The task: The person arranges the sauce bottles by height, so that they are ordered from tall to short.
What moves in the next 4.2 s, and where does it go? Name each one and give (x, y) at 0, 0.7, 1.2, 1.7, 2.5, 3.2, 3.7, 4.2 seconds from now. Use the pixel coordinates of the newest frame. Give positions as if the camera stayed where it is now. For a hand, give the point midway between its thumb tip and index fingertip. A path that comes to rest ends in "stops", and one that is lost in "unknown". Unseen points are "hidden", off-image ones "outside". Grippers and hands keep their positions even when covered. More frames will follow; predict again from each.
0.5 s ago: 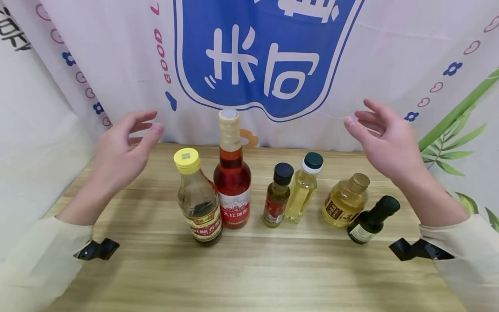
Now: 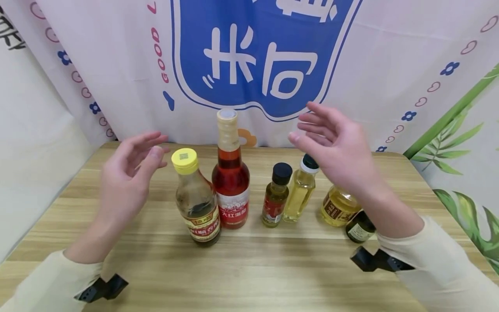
left hand: (155, 141) (177, 186) (194, 198) stops
right hand: (291, 118) (230, 162) (227, 171) (224, 173) (223, 171) (223, 175) stops

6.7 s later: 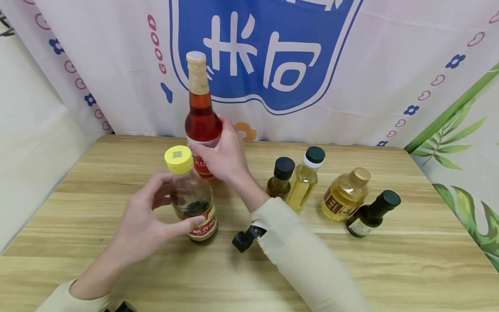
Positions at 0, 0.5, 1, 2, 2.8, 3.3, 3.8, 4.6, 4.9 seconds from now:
right hand: (195, 129) (193, 128) (194, 125) (192, 122) (192, 124) (195, 124) (197, 125) (201, 120) (203, 114)

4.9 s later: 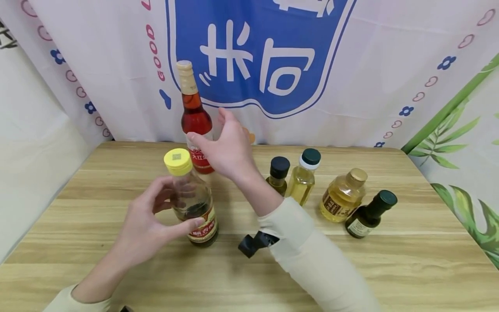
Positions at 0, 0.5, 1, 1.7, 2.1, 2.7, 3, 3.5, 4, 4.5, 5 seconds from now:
right hand: (200, 119) (223, 110) (283, 119) (295, 167) (293, 175) (294, 179) stops

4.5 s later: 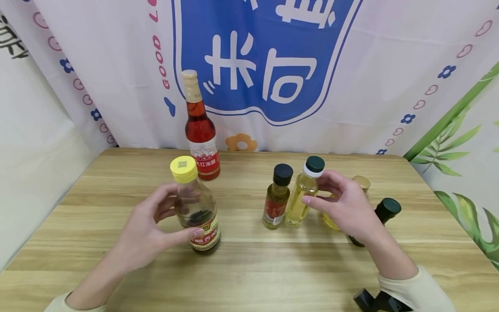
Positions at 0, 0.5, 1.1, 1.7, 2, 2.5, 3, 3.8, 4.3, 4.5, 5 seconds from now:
dark sauce bottle with yellow cap: (196, 208) (196, 207) (196, 207) (197, 175) (210, 161) (223, 144) (229, 140) (231, 140) stops
left hand: (192, 209) (193, 209) (194, 206) (193, 174) (204, 158) (217, 141) (223, 136) (226, 135) stops

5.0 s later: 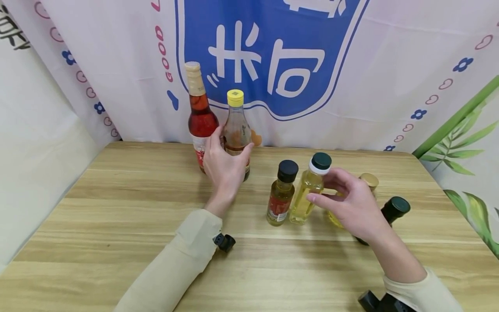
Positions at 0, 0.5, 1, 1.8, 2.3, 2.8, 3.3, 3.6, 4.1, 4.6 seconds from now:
left hand: (231, 133) (228, 134) (229, 134) (228, 135) (227, 135) (228, 134) (237, 126) (254, 136) (277, 177) (277, 184)

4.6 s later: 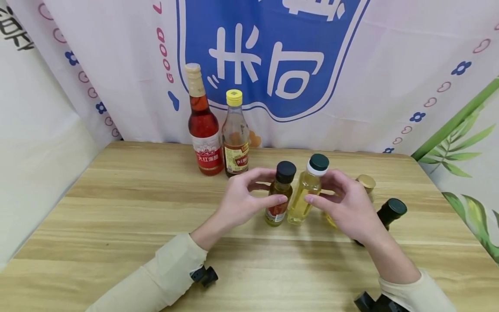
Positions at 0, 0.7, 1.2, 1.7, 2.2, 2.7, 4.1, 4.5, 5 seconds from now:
slim yellow oil bottle with green and white cap: (306, 190) (306, 189) (306, 189) (306, 188) (306, 189) (306, 189) (309, 179) (301, 152) (284, 142)
right hand: (300, 185) (301, 184) (301, 184) (301, 184) (301, 184) (301, 184) (303, 173) (293, 149) (276, 138)

